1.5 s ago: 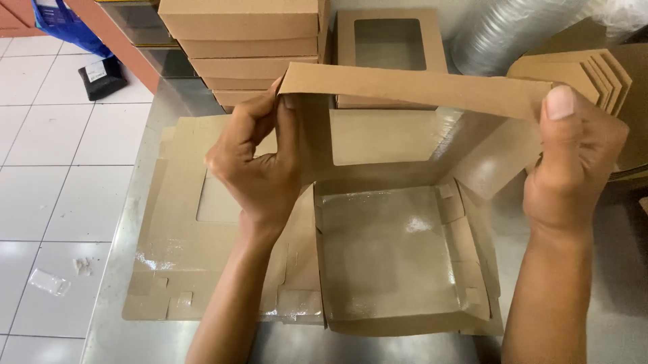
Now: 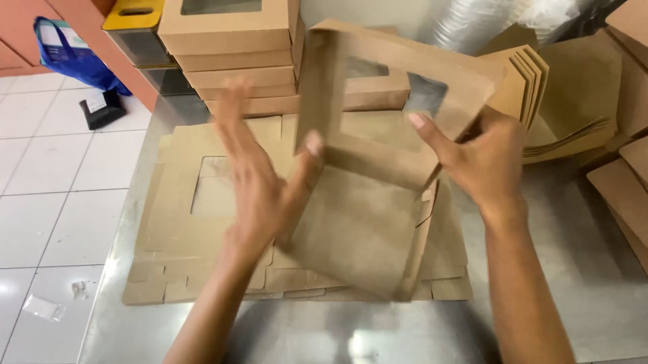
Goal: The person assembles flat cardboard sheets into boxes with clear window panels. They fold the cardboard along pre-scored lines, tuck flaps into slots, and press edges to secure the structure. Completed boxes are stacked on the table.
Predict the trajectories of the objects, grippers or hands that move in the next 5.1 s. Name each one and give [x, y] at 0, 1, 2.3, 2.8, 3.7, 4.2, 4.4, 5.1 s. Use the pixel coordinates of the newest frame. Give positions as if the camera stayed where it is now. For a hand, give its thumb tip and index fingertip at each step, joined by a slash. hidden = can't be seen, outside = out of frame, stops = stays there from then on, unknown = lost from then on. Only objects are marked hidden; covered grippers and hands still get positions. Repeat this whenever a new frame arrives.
brown cardboard box with window lid: [375, 167] [361, 172] [345, 183] [354, 185] [354, 182] [364, 196] stops
left hand: [315, 137]/[245, 85] [363, 264]/[316, 194] [338, 248]/[311, 208] [329, 254]/[296, 204] [343, 267]/[333, 204] [370, 314]/[368, 260] [320, 242]/[305, 205] [315, 221]/[309, 187]
right hand: [416, 117]/[446, 148] [413, 221]/[430, 184] [388, 250]/[378, 207] [396, 243]/[386, 213] [388, 242]/[388, 215] [404, 214]/[426, 164] [407, 210]/[426, 163] [404, 212]/[431, 177]

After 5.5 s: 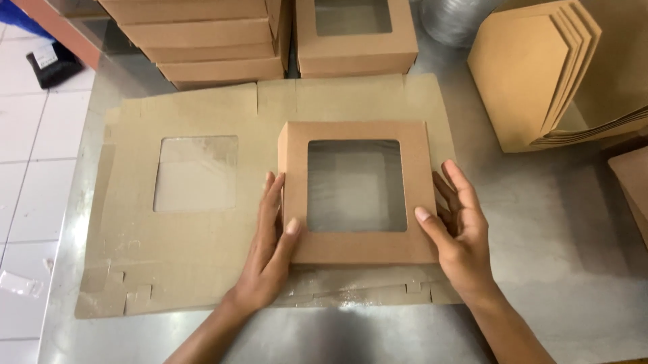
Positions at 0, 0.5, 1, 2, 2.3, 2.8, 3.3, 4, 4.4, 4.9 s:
brown cardboard box with window lid: [356, 191] [371, 136] outside outside outside outside stops
flat cardboard box sheet with window: [258, 192] [258, 192] [258, 192] [258, 192] [258, 192] [258, 192] [258, 192] [277, 195] stops
left hand: [293, 223]/[280, 178] [295, 188]/[278, 129] [343, 51]/[331, 21] [363, 57]/outside [365, 54]/outside [340, 158]/[318, 99] [311, 241]/[286, 187] [181, 164]/[92, 136] [180, 163]/[100, 135] [184, 169]/[112, 136]
right hand: [422, 211]/[448, 163] [428, 182]/[462, 123] [438, 3]/outside outside outside [382, 155]/[392, 116] [372, 231]/[379, 190] [371, 235]/[378, 198] [429, 223]/[444, 195] [453, 220]/[475, 196]

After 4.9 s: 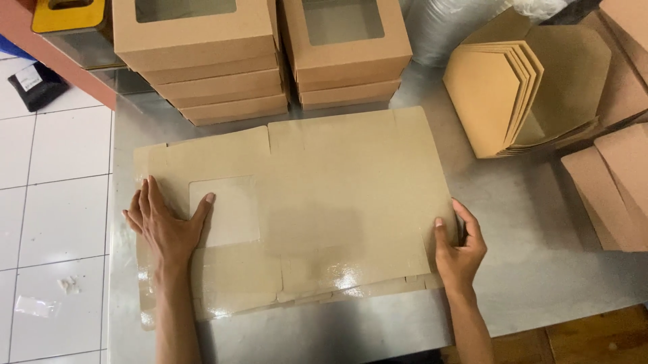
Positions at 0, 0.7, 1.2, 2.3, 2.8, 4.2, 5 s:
flat cardboard box sheet with window: [294, 210] [306, 216] [304, 216] [307, 217] [307, 216] [348, 207] [268, 187]
left hand: [214, 199]/[152, 177] [151, 204]/[141, 198] [153, 206]/[130, 187] [155, 212]/[163, 210] [157, 236]/[176, 246] [208, 288]/[212, 271] [357, 298]/[380, 296]
right hand: [438, 221]/[453, 201] [449, 226]/[457, 223] [452, 222]/[460, 204] [442, 224]/[460, 208] [441, 222]/[462, 207] [489, 171]/[491, 153] [256, 39]/[238, 80]

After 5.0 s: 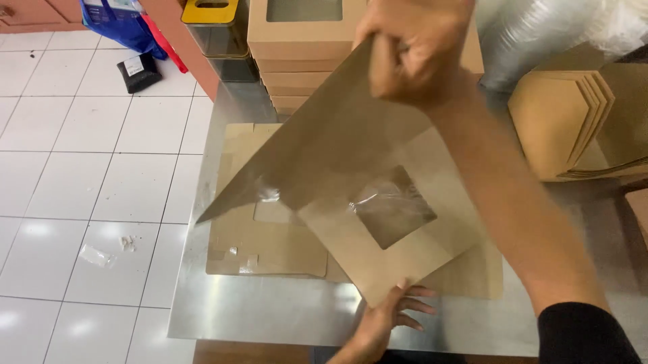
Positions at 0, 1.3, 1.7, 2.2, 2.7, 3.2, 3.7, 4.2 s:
flat cardboard box sheet with window: [339, 167] [335, 194] [335, 191] [334, 190] [326, 194] [319, 194] [320, 197] [324, 192]
left hand: [402, 280]/[423, 285] [492, 267]/[496, 289] [453, 227]/[457, 203] [430, 197]/[437, 185] [437, 200]/[442, 177] stops
right hand: [392, 28]/[369, 58] [460, 229]/[464, 215] [464, 195]/[454, 189] [453, 194]/[462, 211] [450, 192]/[463, 205] [451, 192]/[463, 198] [446, 182]/[460, 192] [444, 183]/[465, 199]

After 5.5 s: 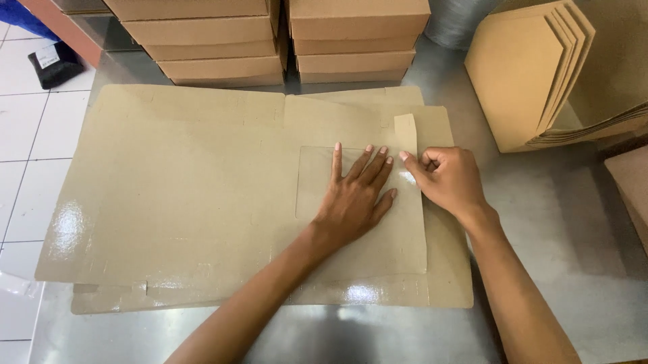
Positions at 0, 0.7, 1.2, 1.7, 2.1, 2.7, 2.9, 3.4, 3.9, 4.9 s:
left hand: [394, 193]/[391, 160] [395, 187]/[395, 149] [394, 192]/[394, 157] [396, 210]/[398, 164] [390, 197]/[385, 151] [405, 187]/[389, 155] [406, 211]/[386, 159] [399, 219]/[388, 155] [397, 253]/[390, 150] [399, 254]/[389, 151]
right hand: [408, 156]/[424, 180] [434, 141]/[412, 124] [388, 154]/[406, 125] [358, 168]/[390, 130] [364, 157]/[381, 131] [429, 134]/[412, 116] [417, 144]/[412, 138] [392, 203]/[386, 151] [384, 237]/[399, 140] [387, 156]/[428, 116]

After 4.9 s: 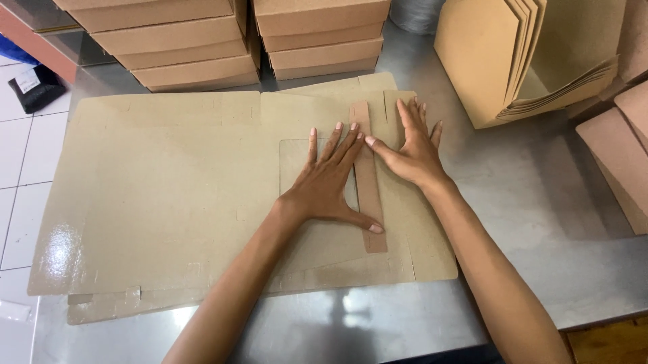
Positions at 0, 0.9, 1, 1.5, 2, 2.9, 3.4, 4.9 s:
right hand: [363, 142]/[401, 100] [365, 129]/[398, 98] [366, 126]/[398, 99] [374, 148]/[396, 100] [368, 156]/[392, 107] [371, 194]/[393, 122] [376, 204]/[390, 126] [378, 239]/[380, 144]

